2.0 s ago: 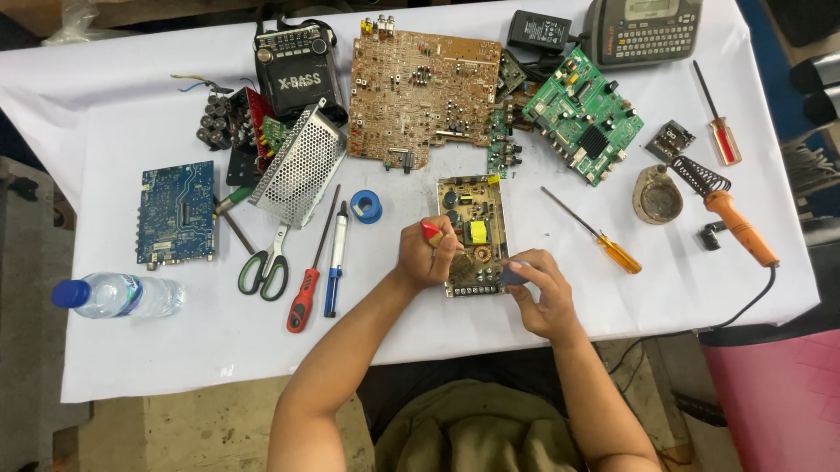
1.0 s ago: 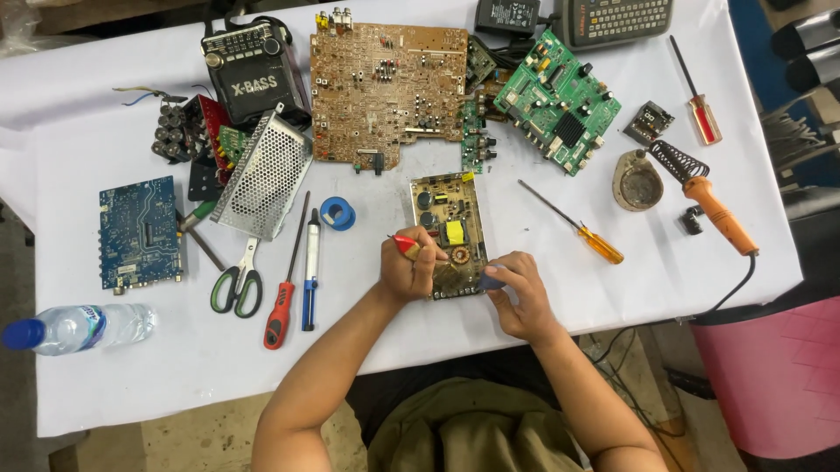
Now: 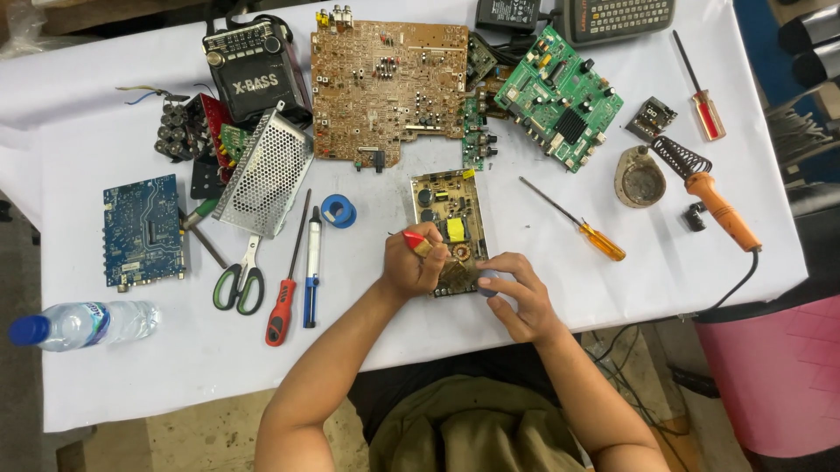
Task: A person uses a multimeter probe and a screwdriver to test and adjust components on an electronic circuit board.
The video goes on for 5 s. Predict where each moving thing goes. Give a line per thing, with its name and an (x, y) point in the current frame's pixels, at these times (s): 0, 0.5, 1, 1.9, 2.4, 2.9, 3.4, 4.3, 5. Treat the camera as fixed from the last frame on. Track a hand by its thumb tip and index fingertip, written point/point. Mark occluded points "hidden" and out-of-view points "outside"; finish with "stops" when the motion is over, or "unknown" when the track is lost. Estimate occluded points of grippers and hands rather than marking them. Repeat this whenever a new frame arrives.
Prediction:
right hand: (488, 297)/(477, 284) (499, 294)/(484, 284) (481, 292)/(484, 277) (488, 285)/(505, 277) (476, 291)/(493, 282) (476, 291)/(493, 281) (472, 293)/(487, 283) (474, 298)/(485, 291) (484, 298)/(484, 283)

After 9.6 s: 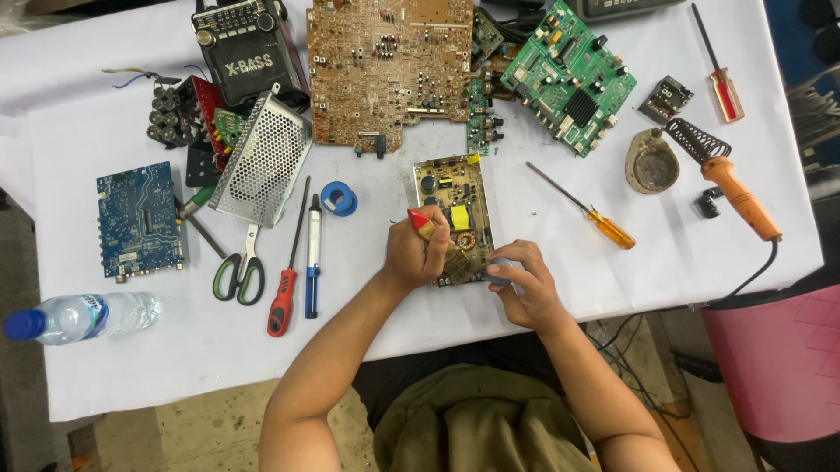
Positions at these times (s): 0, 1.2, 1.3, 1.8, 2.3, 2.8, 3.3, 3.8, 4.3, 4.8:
stubby blue screwdriver: (499, 273) (506, 265) (502, 264) (499, 266) (516, 266) (557, 229) (558, 233) (497, 275) stops
right hand: (490, 283)/(487, 267) (497, 274)/(503, 253) (494, 274)/(498, 251) (490, 275)/(494, 251) (508, 272)/(519, 248) (548, 227)/(572, 210) (548, 231)/(575, 215) (481, 284)/(493, 261) stops

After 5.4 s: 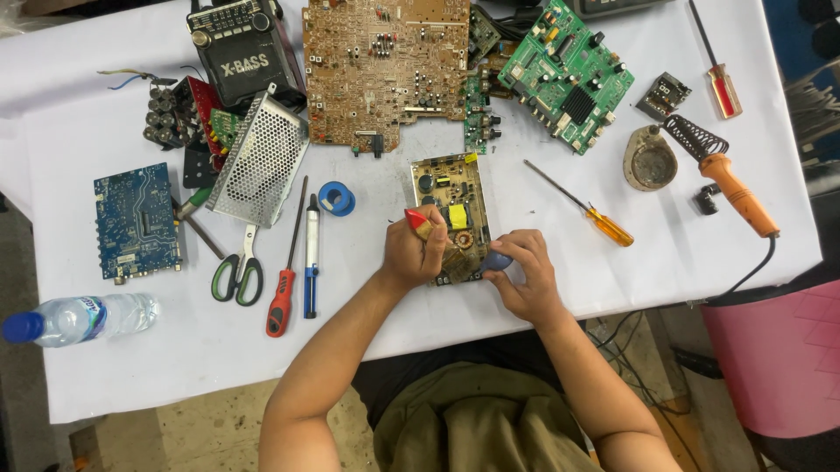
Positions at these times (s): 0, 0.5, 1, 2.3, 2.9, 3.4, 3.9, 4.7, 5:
stubby blue screwdriver: (496, 261) (519, 258) (557, 228) (490, 276) (479, 278) stops
right hand: (484, 269)/(493, 242) (509, 266)/(527, 239) (543, 226)/(568, 211) (472, 285)/(483, 263) (483, 292)/(474, 275) (480, 288)/(471, 273) (476, 284)/(479, 271) (469, 295)/(469, 275) (468, 292)/(485, 271)

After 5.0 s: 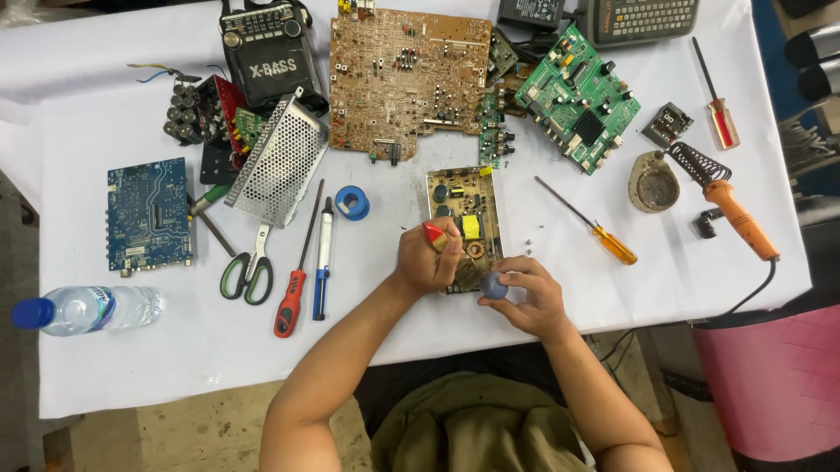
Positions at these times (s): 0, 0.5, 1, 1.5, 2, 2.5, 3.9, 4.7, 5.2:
stubby blue screwdriver: (495, 285) (494, 284) (495, 273) (492, 276) (500, 276) (499, 280) (540, 264) (573, 228) (571, 233)
right hand: (483, 299)/(501, 279) (486, 319)/(487, 284) (500, 295)/(478, 281) (497, 287)/(480, 270) (502, 287)/(489, 270) (495, 296)/(483, 286) (543, 278)/(539, 258) (566, 226)/(575, 209) (566, 235)/(576, 216)

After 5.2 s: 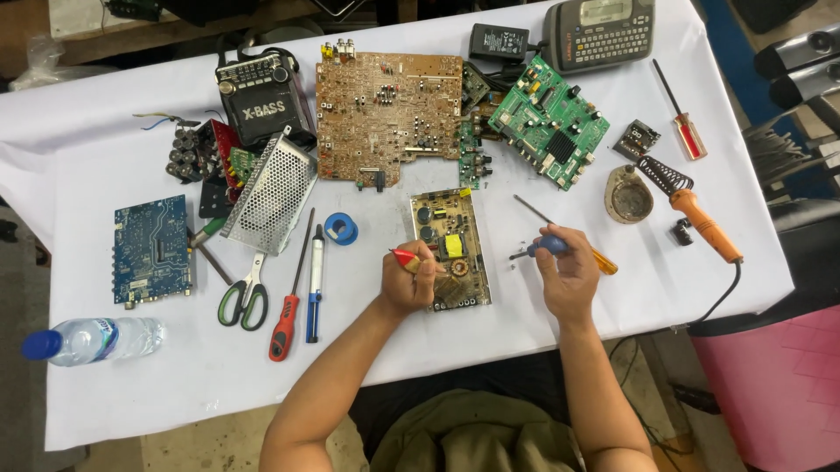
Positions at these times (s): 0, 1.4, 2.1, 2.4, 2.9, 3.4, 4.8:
stubby blue screwdriver: (546, 246) (476, 299) stops
right hand: (541, 248)/(550, 230) (461, 318)/(475, 297) (474, 310)/(469, 304) (472, 316)/(468, 306) (469, 332)/(468, 307) (477, 309)/(463, 306) (464, 331)/(460, 314)

